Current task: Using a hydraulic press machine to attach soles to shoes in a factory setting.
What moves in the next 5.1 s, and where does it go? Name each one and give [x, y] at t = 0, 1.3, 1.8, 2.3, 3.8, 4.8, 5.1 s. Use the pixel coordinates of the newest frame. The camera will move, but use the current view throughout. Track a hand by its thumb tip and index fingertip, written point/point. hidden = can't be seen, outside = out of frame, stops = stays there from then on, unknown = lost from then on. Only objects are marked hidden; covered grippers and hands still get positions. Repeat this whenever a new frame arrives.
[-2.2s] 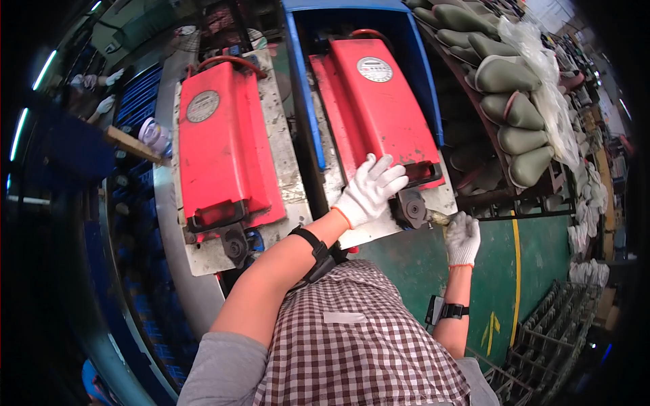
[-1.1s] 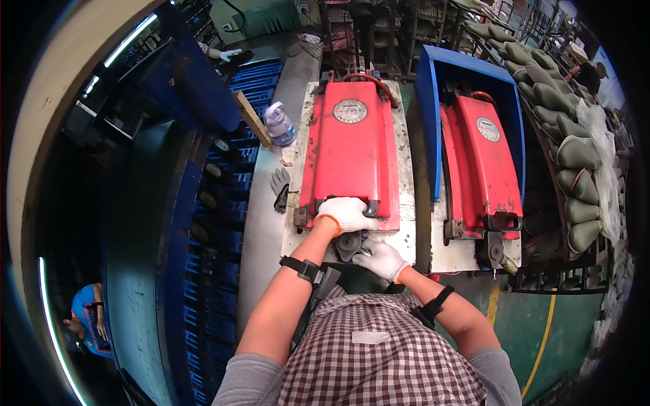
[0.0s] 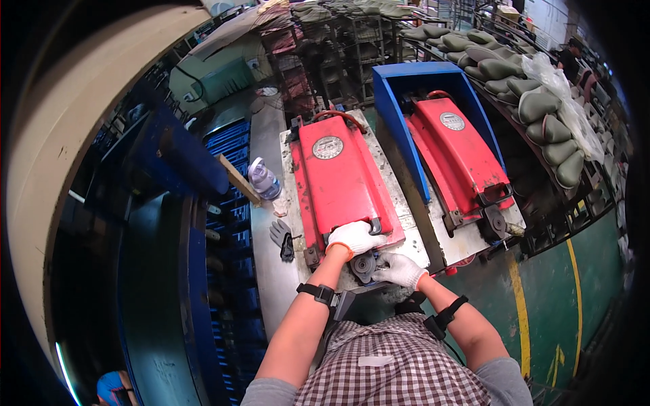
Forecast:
red press lid: [340, 181] [344, 180] [344, 179] [345, 183] [350, 185] [342, 179] [340, 137]
left hand: [388, 241]/[367, 235] [377, 239]/[361, 237] [374, 239]/[359, 238] [373, 237]/[360, 240] [373, 236]/[360, 240] [371, 199]/[359, 189] [340, 163]/[326, 127]
right hand: [373, 276]/[379, 268] [368, 274]/[373, 266] [366, 272]/[370, 273] [366, 272]/[370, 272] [361, 272]/[370, 275] [359, 287]/[361, 295] [342, 216]/[352, 193]

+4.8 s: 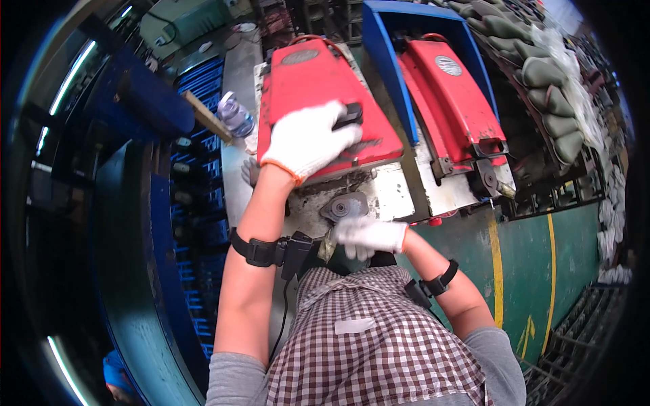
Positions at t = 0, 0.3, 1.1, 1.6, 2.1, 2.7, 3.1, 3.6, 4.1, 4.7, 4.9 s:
red press lid: [320, 107] [318, 51] [278, 75] [278, 75] [278, 75] [278, 75] [278, 75] [278, 75] hidden hidden hidden
black shoe on green last: hidden [324, 137] [303, 226] [296, 245] [276, 263] [262, 253] [245, 253] [229, 250] [228, 263] [189, 247] [189, 247]
left hand: [355, 132]/[340, 122] [319, 88]/[304, 44] [251, 188]/[284, 173] [263, 216]/[289, 196] [255, 239]/[267, 213] [236, 244]/[247, 230] [241, 252]/[256, 237] [232, 263]/[265, 245] [231, 266]/[232, 263] [204, 278]/[188, 289] [211, 356]/[217, 380]
right hand: [337, 235]/[339, 242] [320, 153]/[332, 129] [392, 234]/[359, 226] [378, 244]/[350, 241] [374, 241]/[349, 239] [331, 215]/[299, 242] [298, 224]/[272, 245] [271, 246]/[271, 239] [325, 208]/[327, 205] stops

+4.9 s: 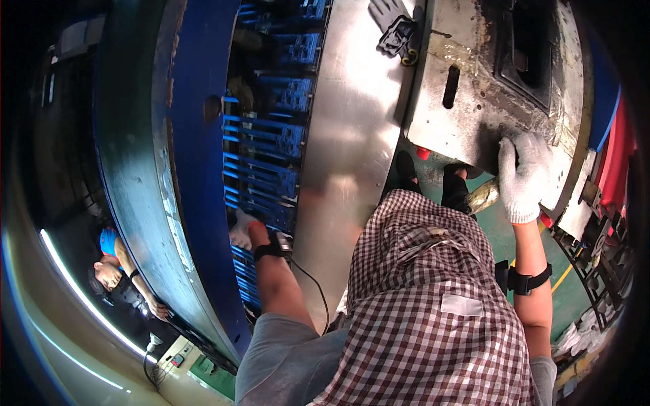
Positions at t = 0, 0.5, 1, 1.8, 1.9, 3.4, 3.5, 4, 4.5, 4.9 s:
black shoe on green last: hidden [249, 207] [379, 105] [535, 27] [543, 35] hidden hidden hidden hidden hidden
left hand: [231, 208]/[229, 238] [250, 207]/[255, 202] [354, 161]/[382, 124] unknown
right hand: [507, 141]/[508, 136] [506, 143]/[510, 138] [413, 190]/[433, 109] [509, 47]/[529, 23] [510, 47]/[530, 24] [572, 218]/[569, 204] [598, 236]/[599, 228] [576, 256]/[585, 254] [606, 197]/[612, 192] unknown

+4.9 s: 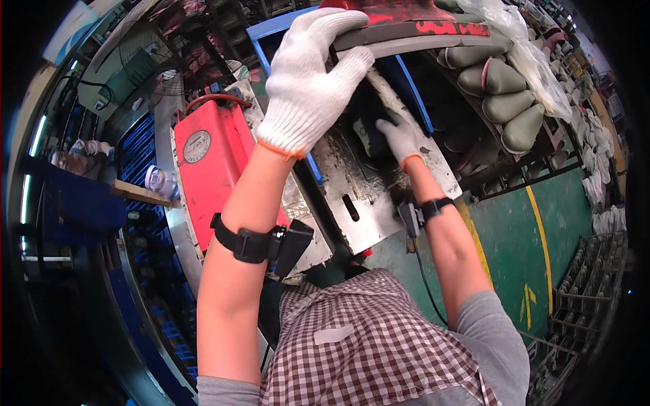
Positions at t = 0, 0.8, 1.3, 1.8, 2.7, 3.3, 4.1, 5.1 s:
red press lid: [406, 22] [355, 32] stops
black shoe on green last: [370, 130] [276, 283] [265, 296] [267, 283] [193, 307] [188, 337] [169, 323] [163, 318]
left hand: [362, 53]/[357, 19] [224, 247]/[255, 233] [226, 266]/[242, 246] [220, 266]/[224, 239] [201, 314]/[219, 280] [203, 331]/[201, 330] [190, 326]/[180, 336] [209, 318]/[210, 318]
right hand: [379, 120]/[385, 105] [350, 260]/[323, 254] [335, 271]/[313, 267] [333, 255]/[313, 263] [236, 283]/[231, 269] [273, 271]/[258, 261] [282, 271]/[266, 258] [284, 271]/[265, 259]

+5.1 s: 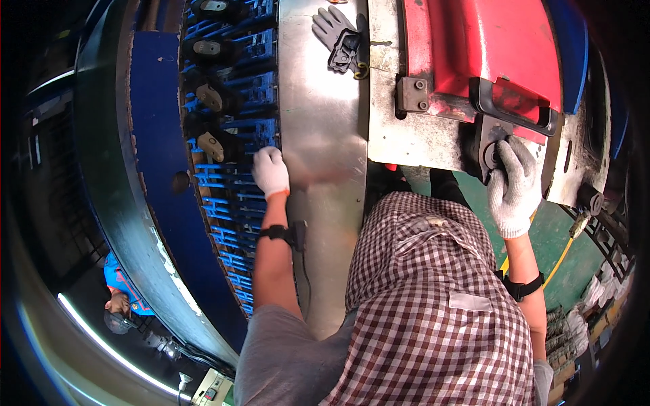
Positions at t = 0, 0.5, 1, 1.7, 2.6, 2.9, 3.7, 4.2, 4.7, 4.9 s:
red press lid: [493, 53] [493, 53] [493, 53] [493, 53] [493, 53] [493, 53] [493, 53] [488, 19] [482, 15] [483, 13]
metal press latch with lever: [492, 149] [490, 147] [489, 143] [489, 142] [491, 141] [491, 140] [482, 138] [484, 147] stops
left hand: [275, 150]/[274, 151] [258, 164]/[266, 157] [318, 164]/[319, 155] [333, 158]/[324, 139] [310, 185]/[284, 176] [309, 175]/[279, 167] [501, 125]/[526, 94] [520, 121]/[511, 110] stops

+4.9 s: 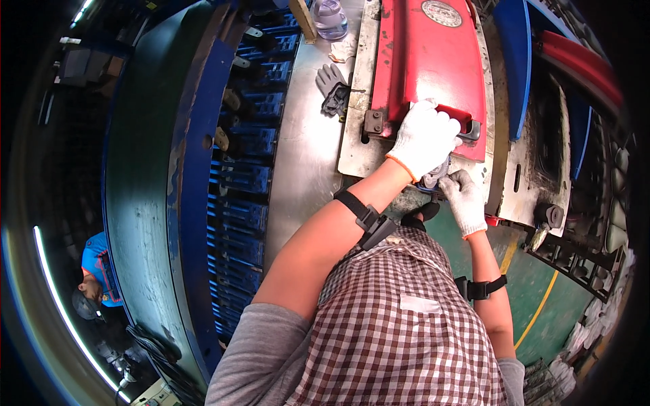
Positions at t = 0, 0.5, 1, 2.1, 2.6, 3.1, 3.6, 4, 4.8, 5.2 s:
red press lid: [435, 67] [437, 66] [437, 68] [436, 75] [432, 102] stops
metal press latch with lever: [434, 175] [437, 173] [436, 162] [440, 174] [458, 162] [484, 161] [454, 154] hidden hidden hidden
black shoe on green last: hidden hidden hidden hidden [222, 258] [237, 249] [293, 224] [470, 137] [550, 125] [553, 119]
left hand: [456, 142]/[448, 134] [451, 138]/[455, 127] [304, 191]/[295, 176] [447, 144]/[453, 132] [234, 240]/[238, 251] [222, 250]/[231, 243] [296, 256]/[312, 239] [454, 208]/[445, 167] unknown
right hand: [442, 181]/[450, 183] [441, 183]/[449, 180] [443, 183]/[451, 179] [446, 182]/[456, 181] [466, 184]/[469, 180] [489, 185]/[489, 181] [462, 180]/[465, 172] [473, 214]/[480, 161] [539, 137]/[552, 124] [538, 137]/[552, 125]

